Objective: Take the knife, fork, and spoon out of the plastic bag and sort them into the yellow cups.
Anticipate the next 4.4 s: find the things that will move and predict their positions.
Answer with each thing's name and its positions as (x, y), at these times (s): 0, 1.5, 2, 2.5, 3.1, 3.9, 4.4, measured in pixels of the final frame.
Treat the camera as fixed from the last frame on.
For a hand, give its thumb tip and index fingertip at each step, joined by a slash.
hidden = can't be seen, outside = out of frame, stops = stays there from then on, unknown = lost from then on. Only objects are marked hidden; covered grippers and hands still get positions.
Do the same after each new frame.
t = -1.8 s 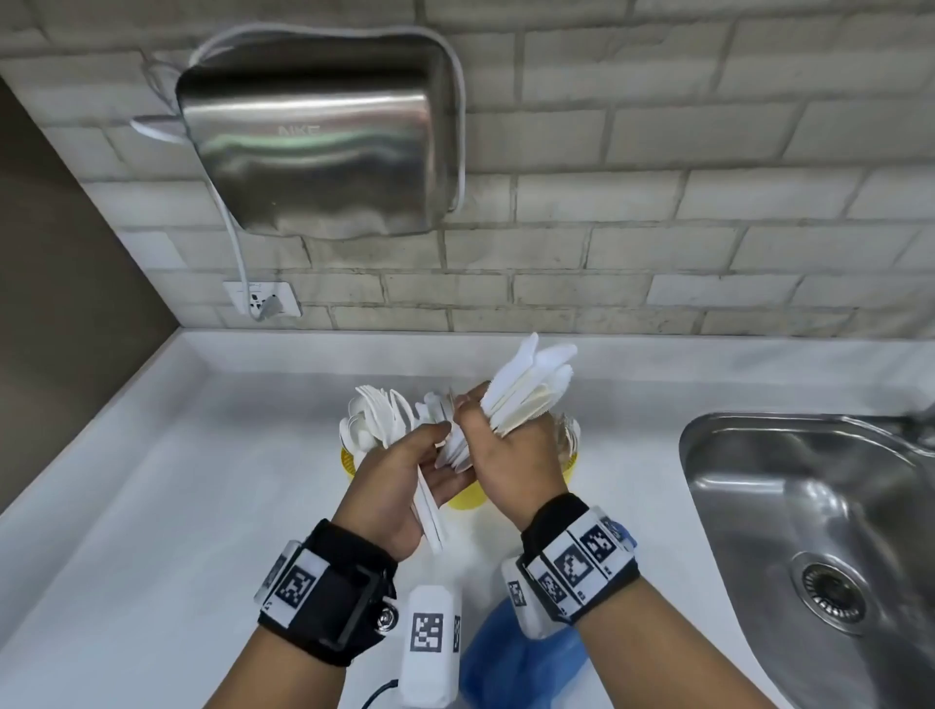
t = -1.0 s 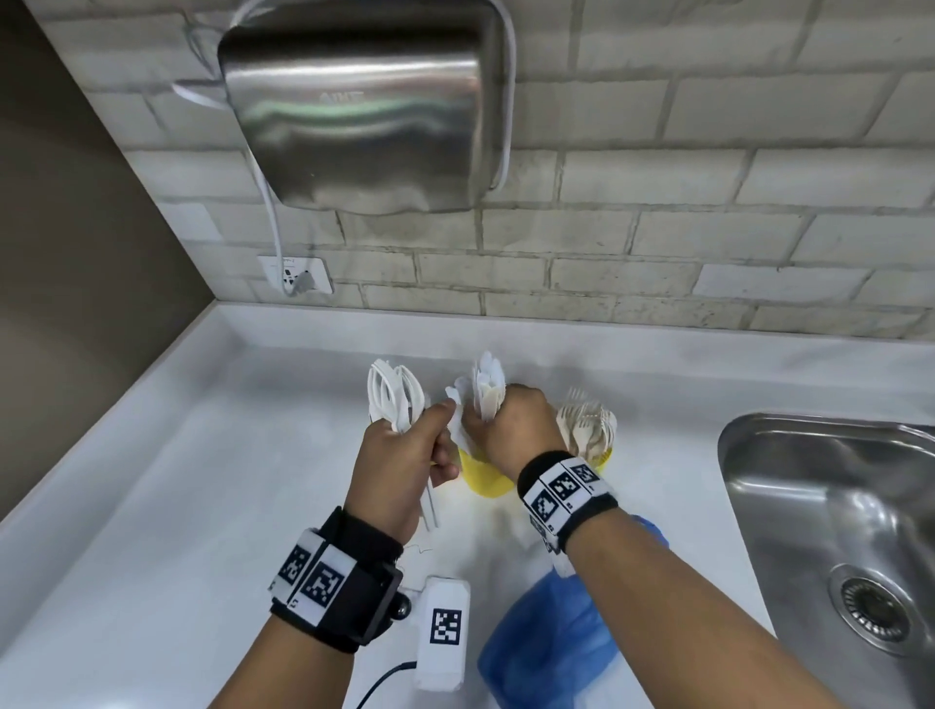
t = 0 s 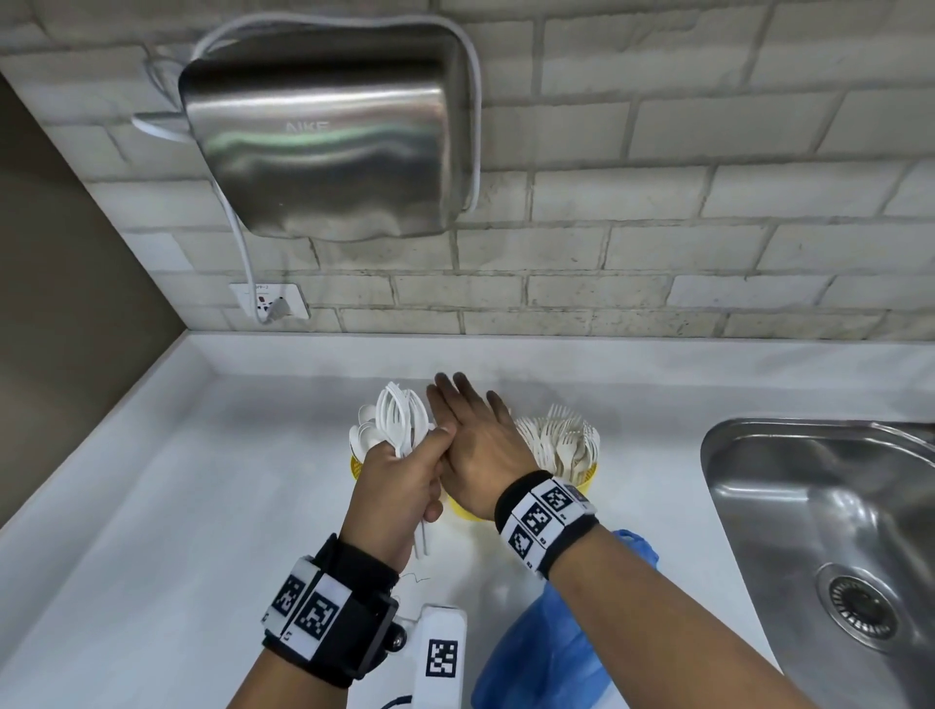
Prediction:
bunch of white plastic forks: (405, 436) (466, 418) (499, 424) (521, 414) (619, 428) hidden hidden
left hand: (448, 430)/(429, 456) (464, 453)/(471, 442) (511, 458)/(491, 466) (527, 446)/(524, 438) (559, 510)/(557, 489) (523, 484)/(525, 473) (486, 480)/(498, 473)
right hand: (436, 440)/(435, 390) (438, 417)/(451, 407) (495, 384)/(509, 381) (505, 386)/(527, 388) (611, 412)/(633, 391) (544, 461)/(550, 416) (561, 510)/(569, 493)

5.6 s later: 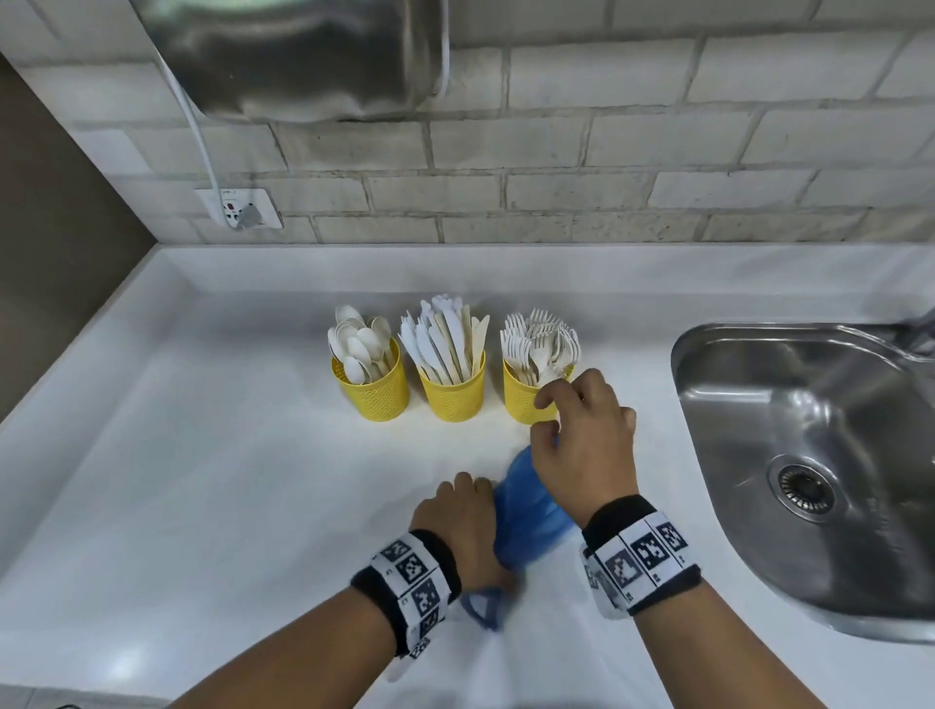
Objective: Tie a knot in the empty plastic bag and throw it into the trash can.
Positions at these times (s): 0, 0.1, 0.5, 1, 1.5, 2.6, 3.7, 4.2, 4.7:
blue plastic bag: (523, 519) (522, 506) (584, 506) (442, 486) (377, 545) (511, 574) hidden (510, 546) hidden
left hand: (528, 577)/(486, 510) (500, 545)/(485, 510) (489, 490)/(504, 467) (430, 466)/(406, 490) (412, 424)/(425, 423) (495, 493)/(504, 499) (477, 452)/(503, 484) (483, 487)/(494, 486) (520, 554)/(466, 445)
right hand: (551, 430)/(540, 410) (545, 450)/(530, 429) (495, 528)/(494, 425) (511, 459)/(499, 434) (429, 530)/(432, 524) (519, 418)/(488, 413) (497, 382)/(494, 403) (465, 417)/(457, 461) (472, 431)/(497, 514)

